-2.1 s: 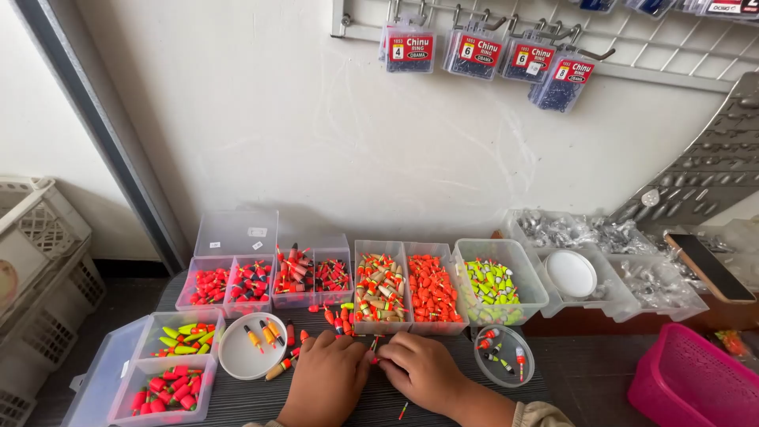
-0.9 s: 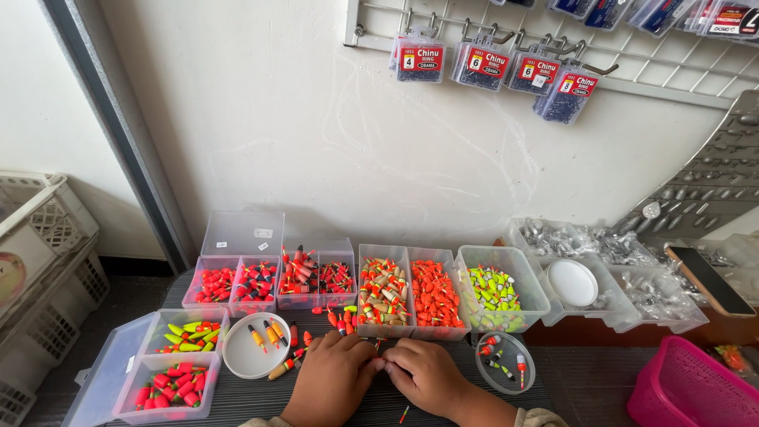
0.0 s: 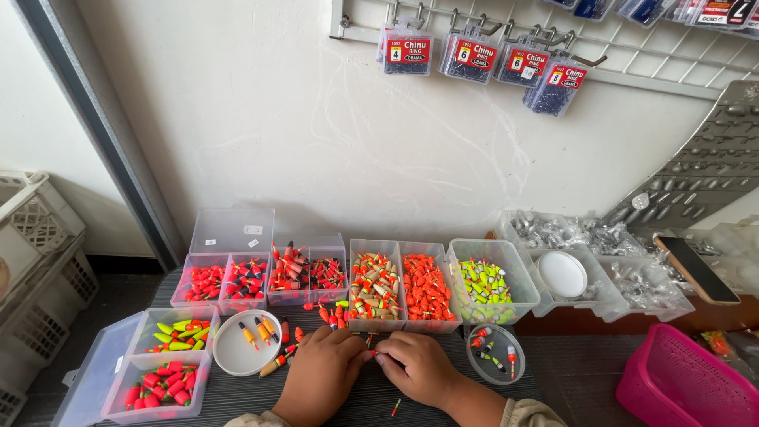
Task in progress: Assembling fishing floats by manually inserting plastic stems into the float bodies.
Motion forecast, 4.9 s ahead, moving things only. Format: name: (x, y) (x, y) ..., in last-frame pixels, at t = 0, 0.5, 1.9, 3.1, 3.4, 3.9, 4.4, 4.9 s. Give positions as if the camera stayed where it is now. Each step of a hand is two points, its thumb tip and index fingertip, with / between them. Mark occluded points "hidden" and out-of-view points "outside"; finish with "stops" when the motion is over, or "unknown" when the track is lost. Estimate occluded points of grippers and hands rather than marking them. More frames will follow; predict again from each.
tan float with red tip: (372, 353) (372, 352) (371, 355) (368, 323) (351, 281) hidden hidden hidden
red and black float: hidden hidden hidden hidden hidden hidden (360, 344) (377, 351)
left hand: (368, 353)/(359, 358) (367, 354)/(364, 351) (369, 357)/(362, 356) (324, 331)/(322, 322) (308, 339)/(314, 322) (321, 350)/(326, 339) (356, 359)/(356, 340) (366, 354)/(358, 365)
right hand: (379, 355)/(379, 356) (379, 353)/(379, 355) (378, 354)/(377, 354) (388, 326)/(383, 318) (348, 285)/(342, 268) (343, 350)/(344, 339) (364, 357)/(365, 350) (377, 355)/(378, 346)

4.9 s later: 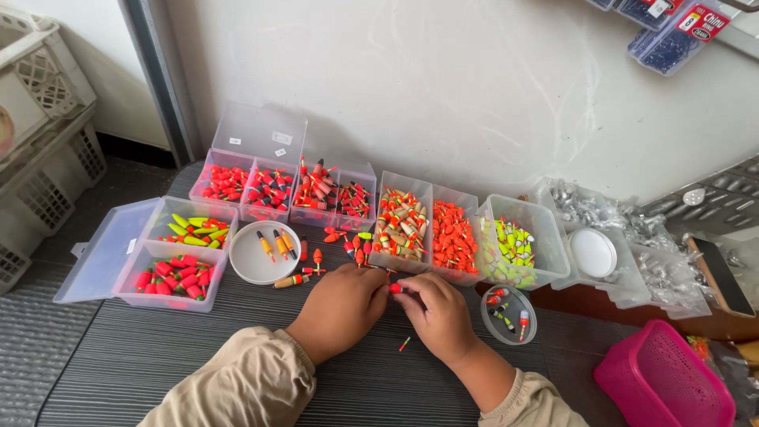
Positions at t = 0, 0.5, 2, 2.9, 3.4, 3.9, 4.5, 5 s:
red and black float: (396, 288) (397, 288) (397, 288) (387, 268) hidden hidden hidden hidden
tan float with orange band: (289, 281) (289, 281) (289, 281) (289, 281) hidden hidden (382, 291) (390, 290)
left hand: (385, 289)/(374, 298) (387, 287)/(383, 294) (385, 285)/(382, 292) (376, 270)/(373, 270) (308, 261)/(301, 246) (297, 270)/(300, 265) (384, 301)/(376, 287) (387, 292)/(384, 288)

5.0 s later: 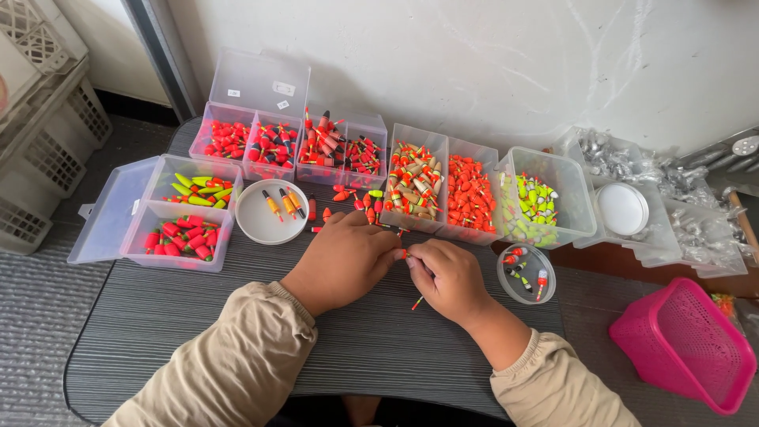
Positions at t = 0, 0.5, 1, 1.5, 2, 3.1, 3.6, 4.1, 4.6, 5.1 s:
tan float with orange band: (401, 254) (399, 252) (401, 251) (401, 249) (403, 250) (406, 247) (402, 245) (387, 219) hidden hidden
left hand: (397, 255)/(395, 251) (396, 252)/(394, 247) (397, 256)/(398, 244) (399, 255)/(398, 239) (399, 251)/(393, 244) (401, 251)/(396, 239) (399, 249)/(398, 233) (354, 189)/(353, 175) (342, 189)/(341, 177) (404, 259)/(391, 265)
right hand: (413, 256)/(407, 254) (413, 255)/(408, 255) (415, 253)/(409, 253) (415, 254)/(411, 252) (414, 252)/(412, 249) (420, 251)/(414, 248) (416, 251)/(413, 249) (400, 213)/(399, 193) (348, 215)/(349, 211) (408, 276)/(420, 264)

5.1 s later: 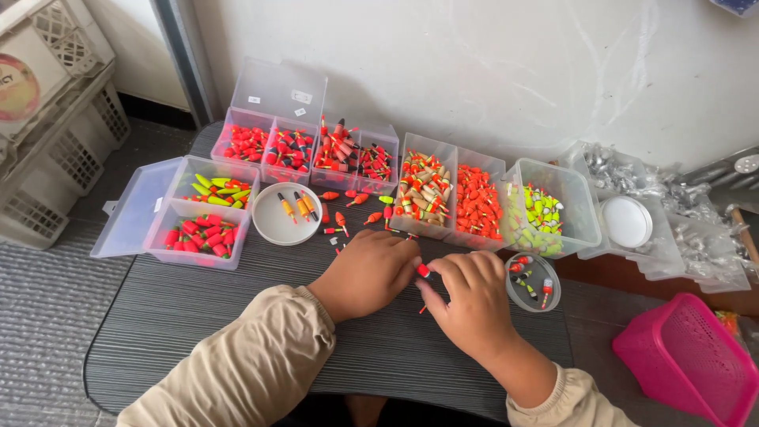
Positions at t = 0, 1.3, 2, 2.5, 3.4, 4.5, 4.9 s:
red float with white band: (422, 270) (426, 271) (427, 270) (426, 268) (426, 267) (358, 244) (333, 236)
orange oval float: (340, 219) (340, 219) (340, 219) (340, 219) (340, 219) (390, 261) (407, 275)
left hand: (416, 263)/(403, 269) (418, 264)/(411, 269) (416, 266)/(412, 269) (415, 264)/(411, 267) (414, 266)/(413, 267) (341, 214)/(346, 217) (406, 280)/(407, 270)

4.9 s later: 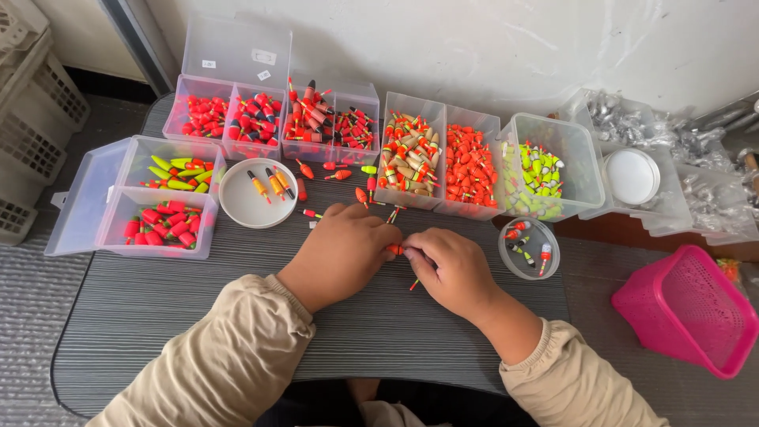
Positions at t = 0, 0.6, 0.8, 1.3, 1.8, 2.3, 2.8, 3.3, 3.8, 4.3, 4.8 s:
orange oval float: (395, 249) (401, 244) (397, 243) (398, 243) (402, 244) (396, 243) (400, 240) (405, 242) (482, 179) hidden hidden
orange oval float: (362, 196) (362, 196) (362, 196) (362, 196) (362, 196) (362, 196) (362, 196) (362, 196) (362, 196) (377, 222) (392, 249)
red and green float: (371, 184) (371, 184) (371, 184) (371, 184) (371, 184) (371, 184) (371, 184) (371, 184) (371, 184) (364, 185) (338, 195)
left hand: (391, 257)/(393, 245) (398, 243)/(392, 241) (398, 253)/(394, 240) (401, 253)/(396, 238) (397, 246)/(392, 237) (396, 253)/(395, 238) (401, 251)/(397, 235) (397, 243)/(395, 236) (311, 202)/(323, 192) (353, 209)/(359, 201) (392, 259)/(391, 232)
right hand: (409, 249)/(404, 240) (409, 250)/(405, 249) (410, 248)/(406, 249) (413, 247)/(408, 248) (413, 246)/(408, 247) (412, 247)/(407, 248) (414, 247)/(409, 246) (415, 246)/(410, 247) (481, 191)/(492, 171) (441, 214)/(438, 198) (404, 252)/(401, 246)

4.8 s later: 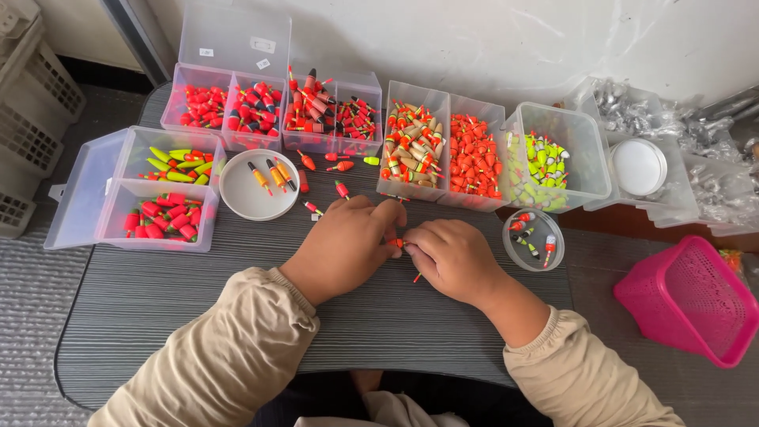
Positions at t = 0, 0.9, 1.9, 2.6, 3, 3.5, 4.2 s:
orange oval float: (396, 243) (401, 236) (404, 235) (405, 232) (410, 225) hidden hidden
red and green float: (342, 189) (342, 189) (342, 189) (342, 189) (342, 189) (367, 206) (401, 230)
left hand: (396, 253)/(395, 226) (400, 246)/(399, 233) (399, 242)/(399, 234) (402, 238)/(402, 228) (399, 230)/(393, 215) (344, 190)/(349, 186) (401, 237)/(399, 227)
right hand: (408, 246)/(405, 239) (418, 238)/(413, 235) (420, 236)/(413, 232) (422, 234)/(416, 232) (428, 226)/(421, 223) (449, 204)/(450, 177) (414, 234)/(409, 230)

